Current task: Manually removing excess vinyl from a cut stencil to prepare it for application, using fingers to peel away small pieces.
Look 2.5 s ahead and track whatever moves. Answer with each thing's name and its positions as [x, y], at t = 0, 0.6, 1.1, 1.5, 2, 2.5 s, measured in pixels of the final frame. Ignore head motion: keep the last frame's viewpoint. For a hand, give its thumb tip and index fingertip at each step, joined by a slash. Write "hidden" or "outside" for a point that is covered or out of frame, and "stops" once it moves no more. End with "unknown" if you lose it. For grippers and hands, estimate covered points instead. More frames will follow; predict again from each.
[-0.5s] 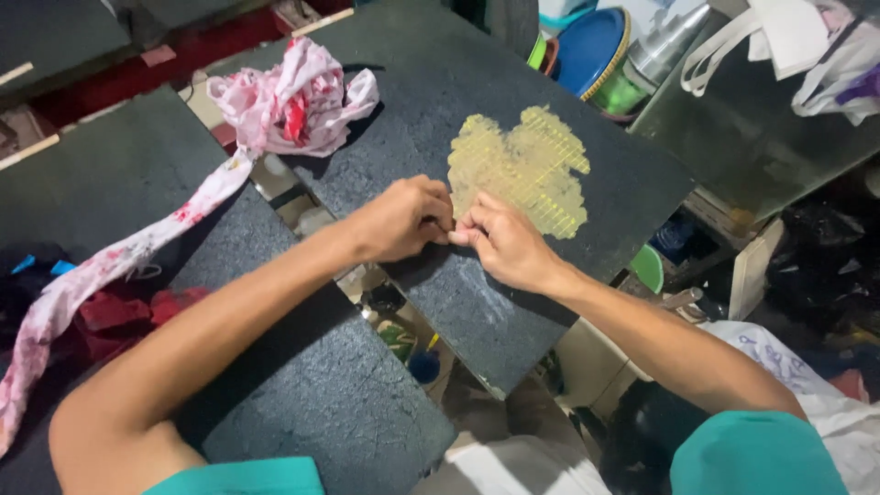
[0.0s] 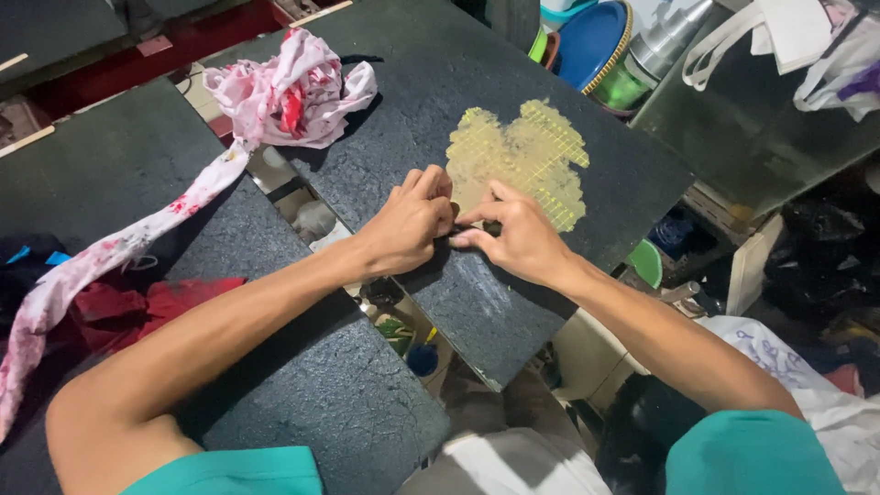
right hand: [459, 241]/[462, 225] [466, 220]/[467, 225] [458, 235]/[460, 229] [458, 236]/[464, 237] [470, 217]/[469, 218] [462, 242]/[461, 239]

